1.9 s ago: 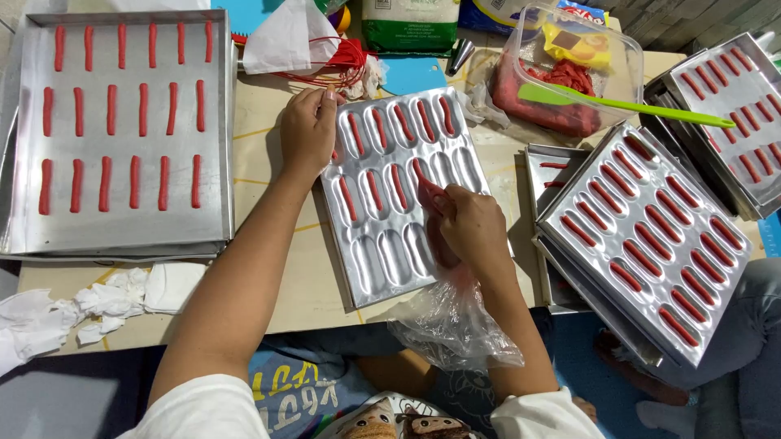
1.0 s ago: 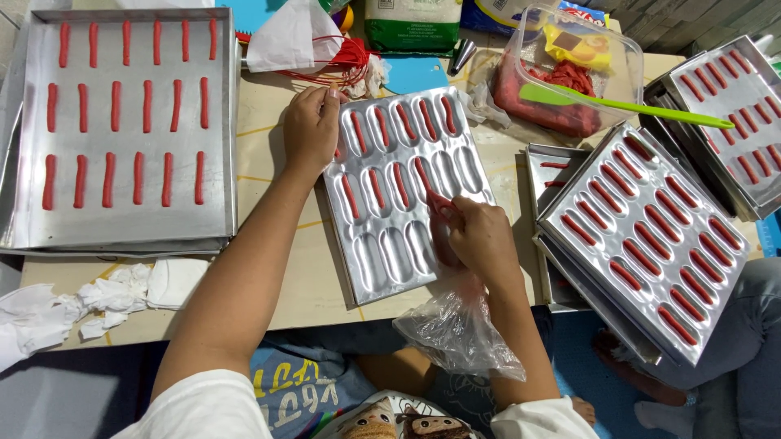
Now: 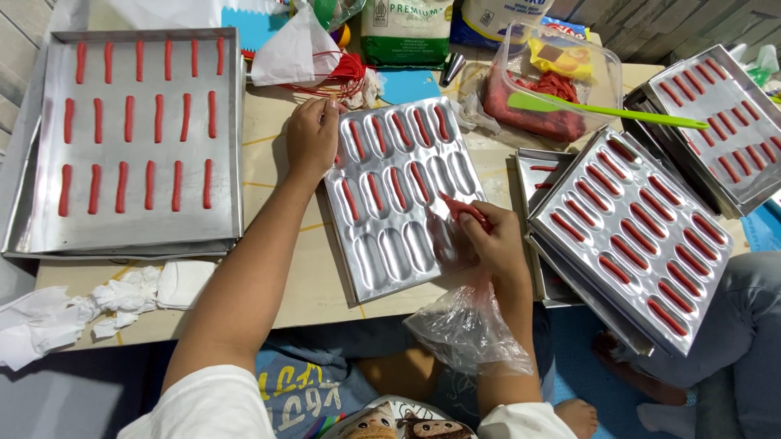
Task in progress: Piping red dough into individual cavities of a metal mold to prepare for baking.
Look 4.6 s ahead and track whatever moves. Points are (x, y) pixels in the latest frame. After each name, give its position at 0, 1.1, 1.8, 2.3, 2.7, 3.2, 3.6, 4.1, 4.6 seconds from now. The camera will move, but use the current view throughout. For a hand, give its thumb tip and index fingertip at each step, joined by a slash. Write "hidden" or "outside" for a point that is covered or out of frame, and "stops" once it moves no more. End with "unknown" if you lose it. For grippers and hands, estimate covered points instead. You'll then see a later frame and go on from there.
clear piping bag of red dough: (480, 268) (468, 263) (470, 254) (470, 251) (475, 264) (468, 253) (466, 244) (464, 243) (464, 251)
right hand: (457, 215)/(452, 222) (459, 206)/(455, 213) (469, 198)/(464, 198) (468, 217)/(471, 181) (478, 209)/(467, 194) (460, 191)/(464, 187) (461, 182)/(461, 184) (461, 179)/(461, 185) (466, 188)/(461, 193)

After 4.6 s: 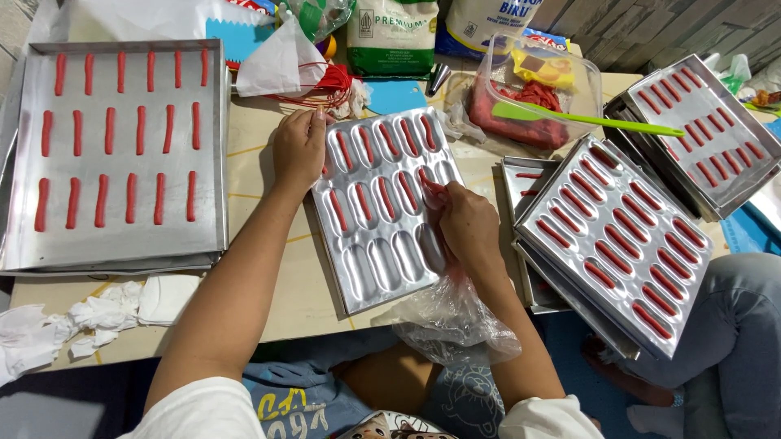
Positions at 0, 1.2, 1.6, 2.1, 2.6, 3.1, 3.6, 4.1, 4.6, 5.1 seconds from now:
clear piping bag of red dough: (451, 260) (460, 277) (463, 276) (463, 285) (458, 299) (469, 244) (418, 138) (410, 158) (427, 150) (423, 154)
metal mold with oval cavities: (388, 206) (388, 205) (391, 205) (391, 207) (365, 233) (352, 234) stops
left hand: (320, 110)/(331, 124) (320, 110)/(331, 124) (320, 110)/(332, 123) (322, 109)/(331, 126) (307, 119)/(307, 144) (375, 135)/(382, 153) (391, 153)/(400, 168) (403, 163)/(398, 183) (401, 162)/(393, 190) (404, 174)/(403, 189)
right hand: (452, 197)/(447, 202) (465, 219)/(456, 214) (461, 218)/(458, 218) (472, 222)/(465, 228) (457, 237)/(452, 222) (491, 177)/(463, 180) (462, 83)/(434, 94) (449, 113)/(423, 127) (477, 105)/(453, 113) (466, 108)/(436, 108)

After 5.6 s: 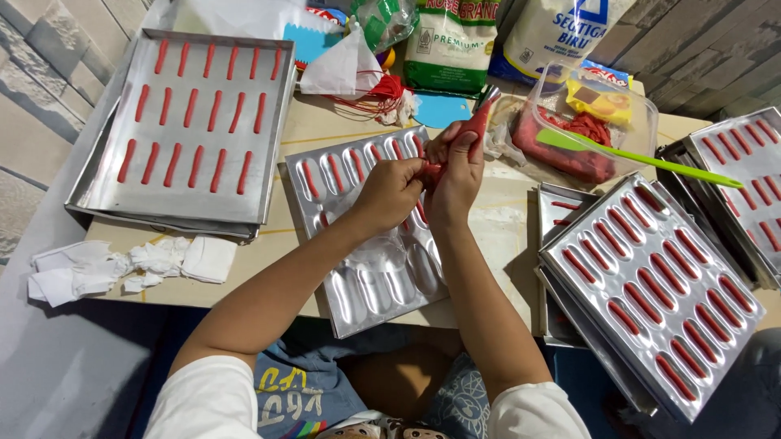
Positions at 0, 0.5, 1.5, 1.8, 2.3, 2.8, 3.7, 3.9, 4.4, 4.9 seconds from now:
clear piping bag of red dough: (437, 169) (458, 163) (444, 139) (448, 150) (438, 159) (440, 135) (437, 139) stops
left hand: (421, 180)/(434, 191) (431, 171)/(426, 193) (422, 155)/(426, 173) (419, 166)/(423, 180) (415, 177)/(418, 191) (424, 148)/(432, 160) (412, 166)/(415, 171) (414, 158)/(422, 170) (408, 157)/(417, 157) (415, 168)/(420, 164)
right hand: (473, 133)/(446, 140) (509, 120)/(483, 122) (468, 124)/(431, 116) (477, 122)/(449, 133) (459, 131)/(434, 149) (469, 122)/(433, 114) (453, 127)/(434, 116) (457, 127)/(440, 117) (448, 130)/(436, 120) (455, 127)/(441, 124)

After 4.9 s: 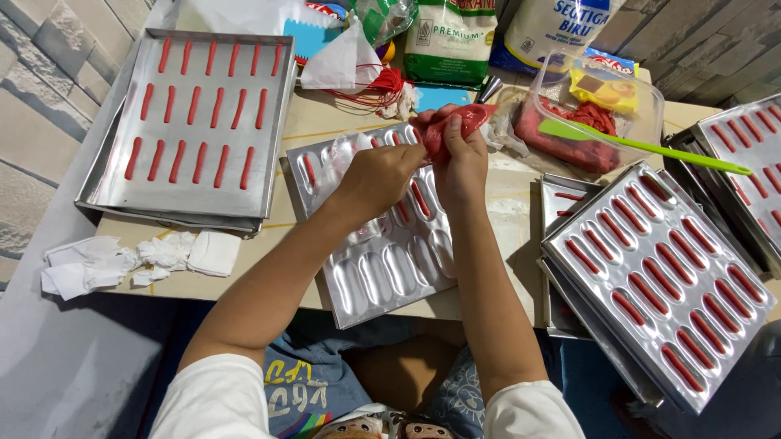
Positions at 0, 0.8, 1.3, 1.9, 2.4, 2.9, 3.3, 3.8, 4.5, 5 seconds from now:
clear piping bag of red dough: (439, 134) (453, 135) (453, 152) (446, 155) (457, 150) (459, 151) (453, 150) (451, 154) stops
left hand: (417, 158)/(421, 155) (421, 169)/(426, 174) (426, 173)/(432, 177) (426, 161)/(431, 178) (431, 161)/(432, 179) (421, 162)/(436, 170) (428, 152)/(436, 157) (429, 160)/(434, 160) (421, 160)/(424, 164) (418, 170)/(424, 180)
right hand: (456, 116)/(442, 113) (446, 117)/(429, 117) (471, 112)/(459, 117) (470, 118)/(450, 126) (502, 111)/(475, 116) (500, 109)/(476, 115) (496, 110)/(469, 118) (480, 112)/(460, 121) (467, 113)/(448, 124) (478, 110)/(455, 122)

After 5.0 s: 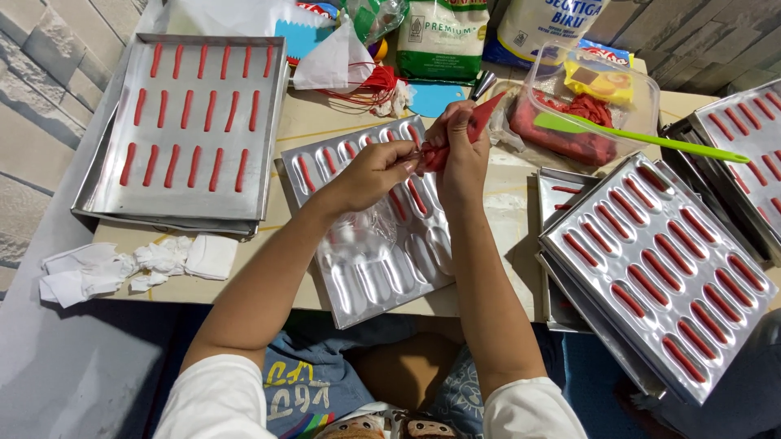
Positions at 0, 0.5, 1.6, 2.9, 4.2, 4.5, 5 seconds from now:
clear piping bag of red dough: (439, 152) (439, 151) (443, 152) (439, 154) (444, 152) (441, 148) (461, 127)
left hand: (412, 167)/(418, 177) (426, 166)/(433, 164) (425, 169)/(432, 165) (415, 168)/(422, 173) (434, 171)/(425, 153) (426, 159)/(427, 161) (425, 156)/(428, 147)
right hand: (470, 105)/(447, 118) (469, 106)/(446, 118) (469, 104)/(447, 119) (458, 106)/(438, 123) (480, 106)/(451, 120) (476, 106)/(447, 117) (471, 110)/(470, 88)

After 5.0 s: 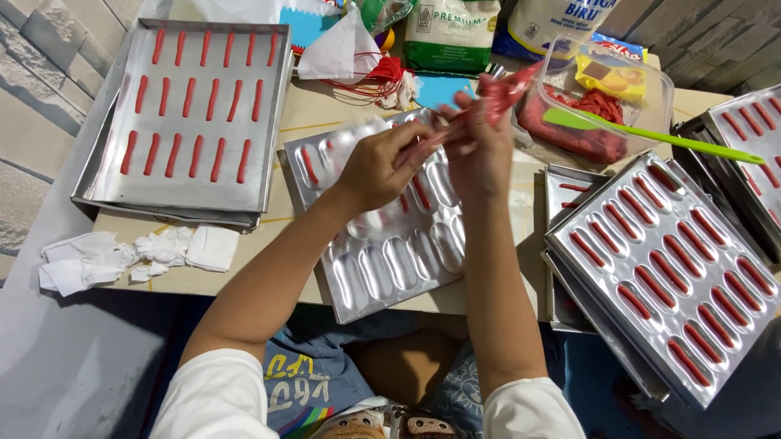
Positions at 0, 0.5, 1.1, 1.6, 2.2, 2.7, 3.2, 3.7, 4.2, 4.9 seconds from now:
clear piping bag of red dough: (470, 119) (537, 213) (494, 243) (492, 237) (498, 245) (502, 244) (501, 243) (504, 246) (505, 247) (507, 253)
left hand: (432, 149)/(435, 140) (347, 85)/(349, 91) (357, 94)/(352, 122) (347, 83)/(341, 122) (337, 82)/(350, 113) (319, 79)/(342, 117) (324, 81)/(343, 118) (359, 102)/(374, 127) (375, 122)/(378, 132) (375, 124)/(374, 134)
right hand: (480, 103)/(480, 80) (584, 194)/(506, 181) (456, 226)/(467, 216) (462, 209)/(466, 219) (469, 214)/(473, 225) (472, 211)/(474, 229) (474, 213)/(475, 234) (474, 212)/(480, 238) (473, 214)/(479, 238) (475, 222)/(484, 249)

